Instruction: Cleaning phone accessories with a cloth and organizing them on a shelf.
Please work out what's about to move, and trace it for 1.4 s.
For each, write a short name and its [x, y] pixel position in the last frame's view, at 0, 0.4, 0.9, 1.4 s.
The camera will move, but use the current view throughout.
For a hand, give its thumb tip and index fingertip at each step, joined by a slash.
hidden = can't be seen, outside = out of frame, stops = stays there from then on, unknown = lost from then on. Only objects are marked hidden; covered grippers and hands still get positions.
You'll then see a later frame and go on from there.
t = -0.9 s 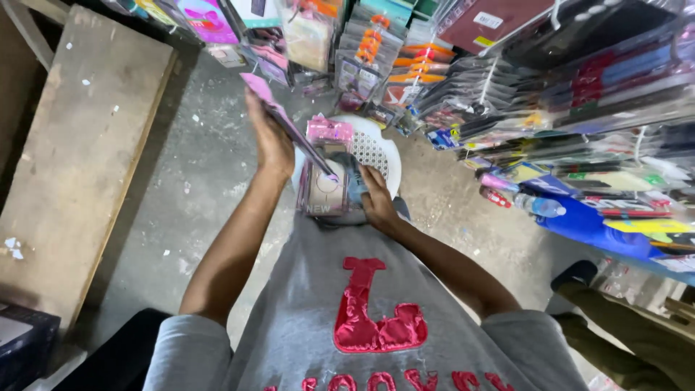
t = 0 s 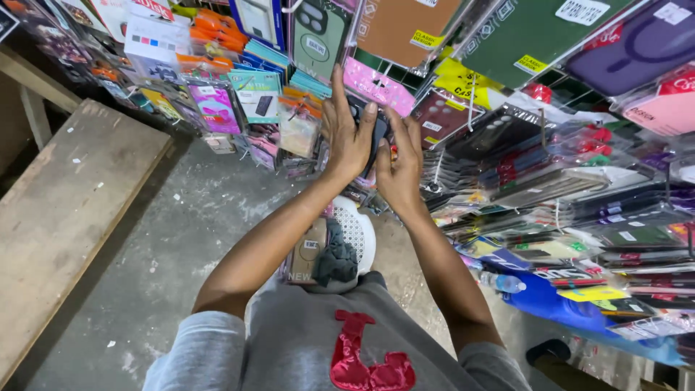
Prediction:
dark phone case in pink-topped packet: [369, 122] [379, 108] hidden hidden
beige phone case in pink-topped packet: [308, 248] [308, 248] [308, 234] [297, 231]
gray-blue cleaning cloth: [337, 258] [337, 258] [326, 259] [315, 252]
left hand: [374, 105]/[335, 71] [351, 131]/[333, 105] [307, 250]/[295, 229] [307, 233]/[310, 228]
right hand: [386, 147]/[387, 109] [399, 120]/[405, 86] [320, 275]/[331, 234] [314, 256]/[312, 238]

